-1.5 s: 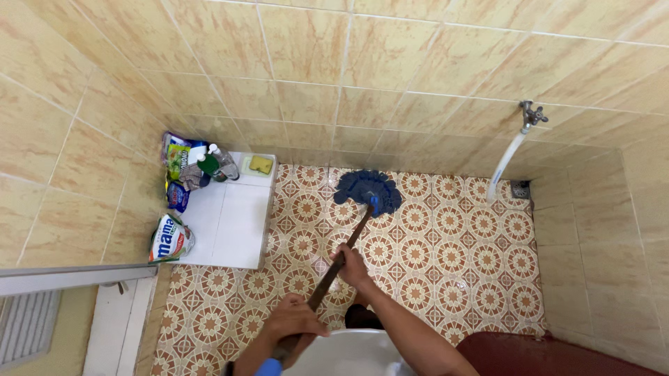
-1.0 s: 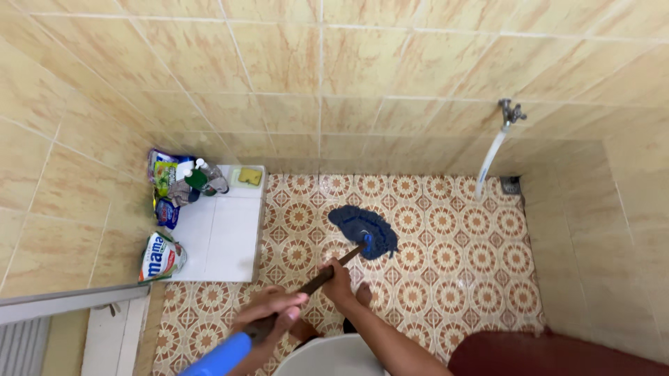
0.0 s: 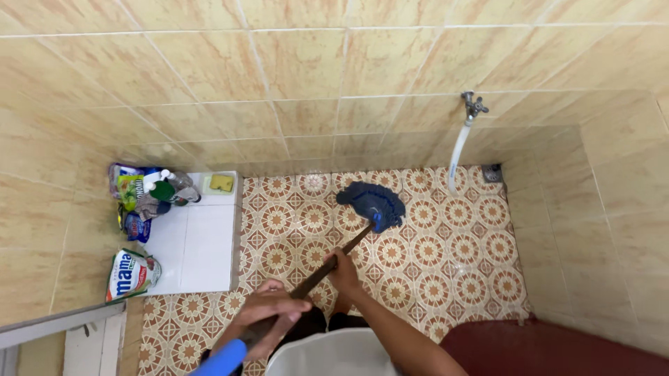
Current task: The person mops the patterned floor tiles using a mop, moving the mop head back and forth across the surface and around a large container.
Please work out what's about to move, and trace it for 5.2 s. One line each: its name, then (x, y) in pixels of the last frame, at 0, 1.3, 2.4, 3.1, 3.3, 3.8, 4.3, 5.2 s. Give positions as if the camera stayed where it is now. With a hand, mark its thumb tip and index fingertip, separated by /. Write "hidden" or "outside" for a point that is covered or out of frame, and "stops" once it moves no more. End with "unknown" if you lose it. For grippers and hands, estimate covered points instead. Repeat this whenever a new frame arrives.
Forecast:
blue string mop with dark handle: (347, 249) (339, 255) (445, 241) (472, 234) (493, 220) (507, 214) (451, 238) (512, 225)
left hand: (303, 315)/(308, 308) (286, 307)/(294, 304) (424, 321)/(443, 310) (471, 277)/(483, 272) (504, 270)/(514, 269) (518, 277)/(523, 275) (421, 271)/(416, 239) (515, 268)/(524, 265)
right hand: (326, 262)/(326, 259) (326, 260)/(328, 257) (412, 250)/(415, 246) (433, 237)/(437, 238) (458, 222)/(460, 228) (476, 217)/(476, 220) (414, 249)/(418, 242) (478, 232)/(484, 225)

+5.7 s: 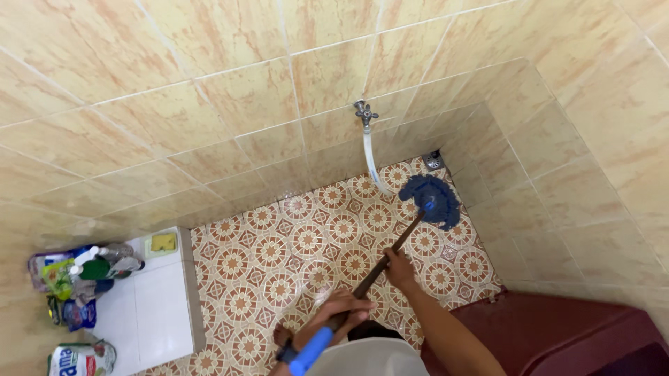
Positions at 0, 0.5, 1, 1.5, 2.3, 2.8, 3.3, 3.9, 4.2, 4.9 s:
blue string mop with dark handle: (399, 242) (353, 278) (402, 254) (438, 242) (332, 301) (386, 315) (469, 294) (432, 309) (384, 329) (442, 328)
left hand: (366, 318)/(372, 307) (290, 347)/(302, 327) (377, 315)/(386, 300) (419, 296)/(424, 292) (267, 361)/(275, 347) outside outside/(472, 372) outside outside outside
right hand: (381, 264)/(381, 249) (331, 291)/(334, 282) (381, 265)/(385, 260) (420, 260)/(420, 251) (309, 295)/(315, 296) (360, 308)/(362, 301) (442, 294)/(442, 283) (395, 305)/(403, 306) (355, 322)/(359, 320) (410, 318)/(416, 317)

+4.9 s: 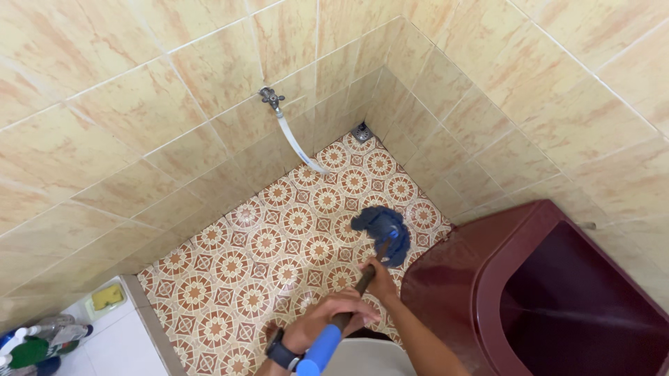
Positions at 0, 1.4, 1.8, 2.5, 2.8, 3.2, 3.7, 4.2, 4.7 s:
blue string mop with dark handle: (374, 263) (340, 281) (358, 268) (410, 241) (390, 250) (326, 276) (307, 269) (363, 210) (365, 205)
left hand: (368, 324)/(378, 318) (303, 350)/(318, 344) (340, 310)/(351, 301) (402, 295)/(407, 287) (371, 317)/(379, 312) (287, 349)/(296, 348) (271, 330)/(272, 326) (346, 253)/(349, 248) (355, 254)/(360, 247)
right hand: (358, 271)/(363, 269) (322, 297)/(326, 293) (344, 291)/(346, 275) (398, 256)/(401, 235) (369, 262)/(378, 249) (308, 280)/(315, 275) (306, 284)/(307, 276) (352, 224)/(355, 212) (353, 221)/(359, 209)

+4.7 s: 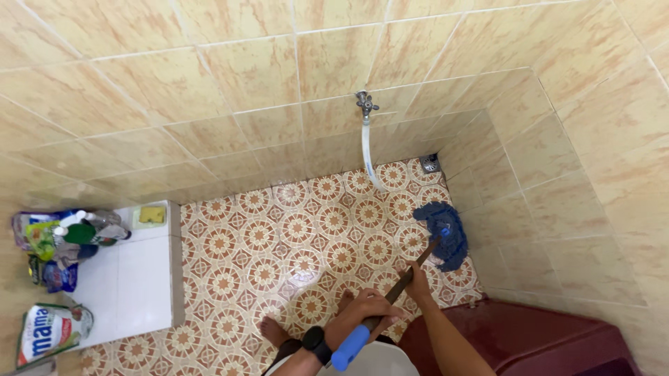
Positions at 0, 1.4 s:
blue string mop with dark handle: (417, 263) (391, 255)
left hand: (396, 321)/(405, 318) (369, 308)/(375, 302)
right hand: (393, 264)/(403, 256) (376, 260)/(376, 255)

